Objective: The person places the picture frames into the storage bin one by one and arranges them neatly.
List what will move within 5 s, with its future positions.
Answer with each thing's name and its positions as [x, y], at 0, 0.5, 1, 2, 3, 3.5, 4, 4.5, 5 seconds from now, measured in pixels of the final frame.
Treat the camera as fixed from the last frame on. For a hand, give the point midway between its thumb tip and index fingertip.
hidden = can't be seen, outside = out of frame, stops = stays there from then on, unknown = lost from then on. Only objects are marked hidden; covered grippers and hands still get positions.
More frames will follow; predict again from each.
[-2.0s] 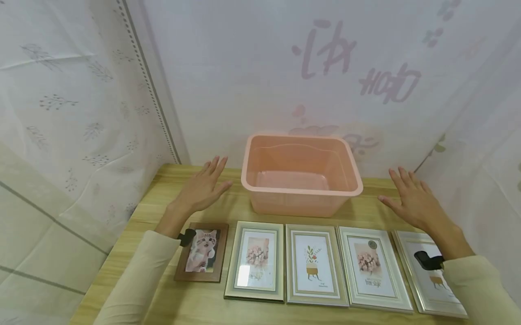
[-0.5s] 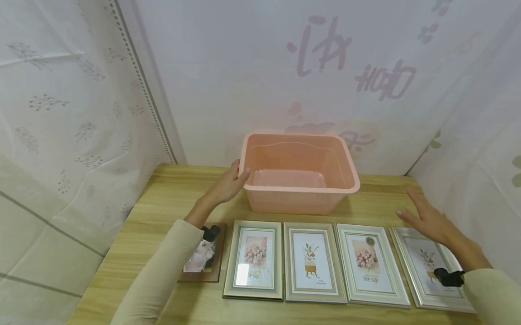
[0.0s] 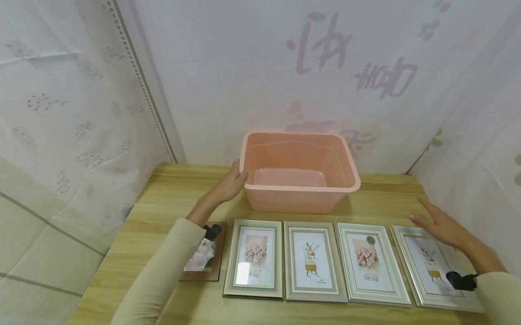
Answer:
white frame with plant picture: [432, 267] [432, 267] [431, 267] hidden [431, 272] [433, 270] [437, 260] [434, 227] [421, 204]
right hand: [413, 206] [426, 217] [427, 231] unknown

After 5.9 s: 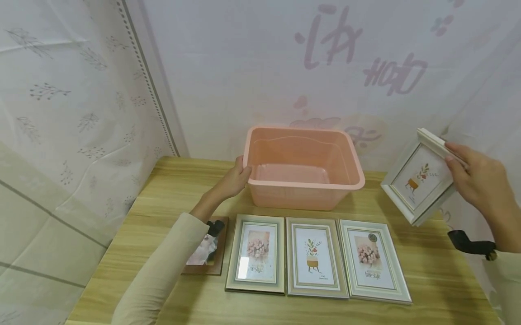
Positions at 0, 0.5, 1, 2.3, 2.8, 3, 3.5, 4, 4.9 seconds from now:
white frame with plant picture: [421, 177] [415, 153] [409, 125] [358, 137] [349, 145] [347, 147] [342, 153] [340, 157] [333, 160]
right hand: [449, 147] [455, 127] [454, 101] [384, 116] [370, 124] [366, 127] [358, 135] [352, 140] [346, 148]

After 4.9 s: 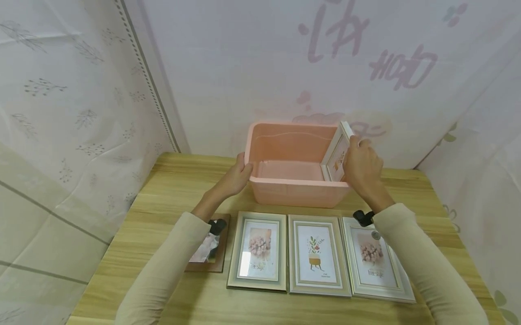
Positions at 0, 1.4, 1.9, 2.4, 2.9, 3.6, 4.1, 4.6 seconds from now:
right hand: [350, 145] [348, 142] [362, 147] [375, 162] [372, 186] [367, 214] [367, 225] [366, 227]

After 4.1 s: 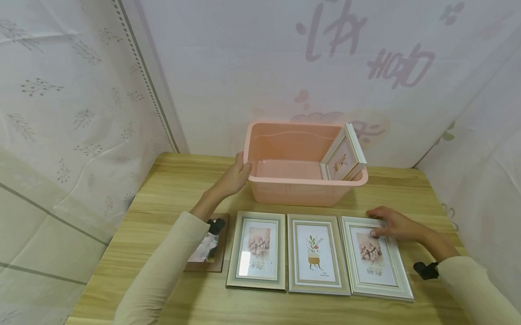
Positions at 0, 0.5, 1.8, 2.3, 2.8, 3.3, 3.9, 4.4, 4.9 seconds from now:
white frame with pink roses picture: [374, 256] [374, 256] [383, 258] [384, 255] [383, 238] [373, 217] [363, 197] [358, 178] [357, 158]
right hand: [365, 224] [365, 226] [378, 224] [377, 217] [383, 206] [385, 186] [379, 165] [378, 145] [382, 124]

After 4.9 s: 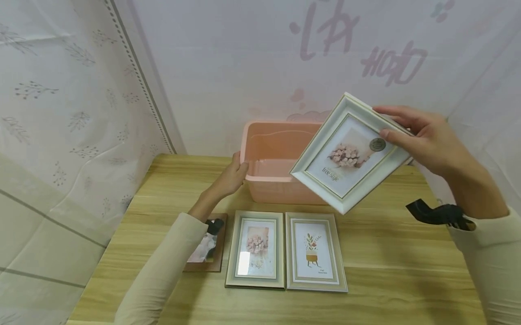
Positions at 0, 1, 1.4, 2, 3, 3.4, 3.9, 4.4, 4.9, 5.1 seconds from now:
white frame with pink roses picture: [350, 155] [348, 124] [344, 128] [337, 137] [332, 146] [331, 148] [329, 150] [327, 154] stops
right hand: [375, 121] [376, 94] [369, 100] [356, 113] [346, 127] [343, 130] [341, 136] [339, 140] stops

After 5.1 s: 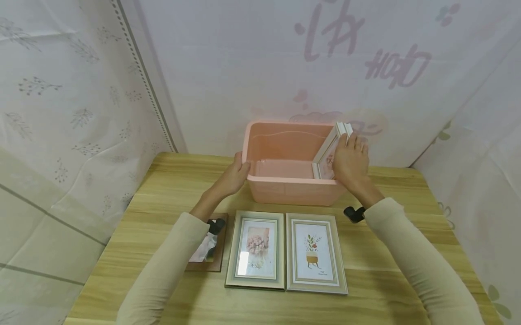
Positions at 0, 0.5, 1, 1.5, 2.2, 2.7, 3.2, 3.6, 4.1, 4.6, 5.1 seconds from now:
right hand: [339, 144] [338, 145] [344, 142] [345, 153] [338, 191] [323, 212] [320, 221] stops

